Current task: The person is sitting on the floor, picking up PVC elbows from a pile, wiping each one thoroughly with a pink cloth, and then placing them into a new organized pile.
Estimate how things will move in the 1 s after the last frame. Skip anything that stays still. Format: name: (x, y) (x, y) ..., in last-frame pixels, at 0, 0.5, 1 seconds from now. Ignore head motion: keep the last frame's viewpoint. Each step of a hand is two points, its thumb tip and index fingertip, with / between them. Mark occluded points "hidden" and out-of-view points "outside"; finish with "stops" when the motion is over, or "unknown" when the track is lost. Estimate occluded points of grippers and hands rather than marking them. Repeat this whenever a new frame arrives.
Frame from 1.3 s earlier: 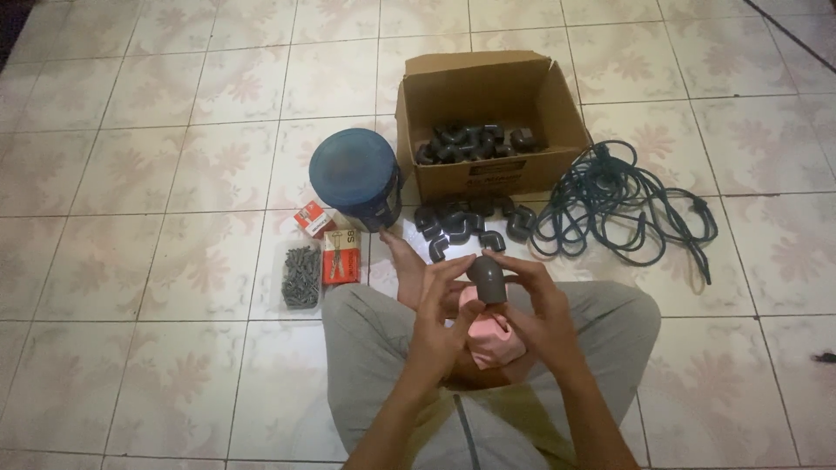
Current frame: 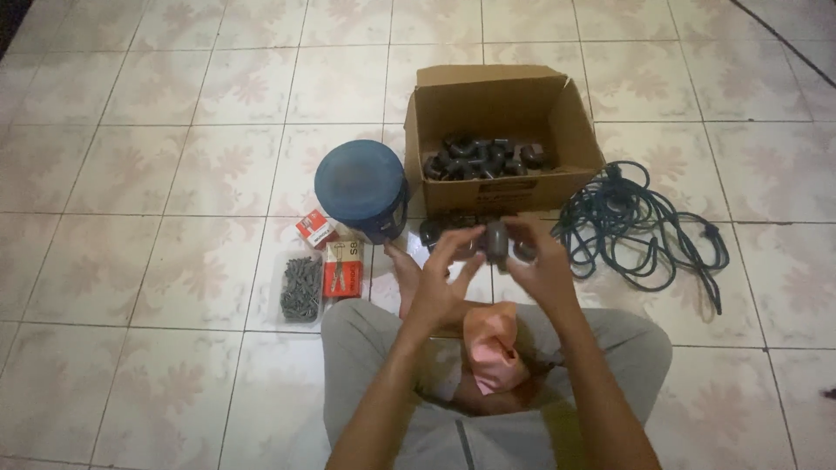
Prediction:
dark gray PVC elbow: (496, 240) (492, 171) hidden
left hand: (485, 253)/(483, 228) (465, 202)/(458, 178) (445, 213)/(456, 183)
right hand: (500, 254)/(509, 221) (493, 179)/(500, 163) (500, 204)/(502, 192)

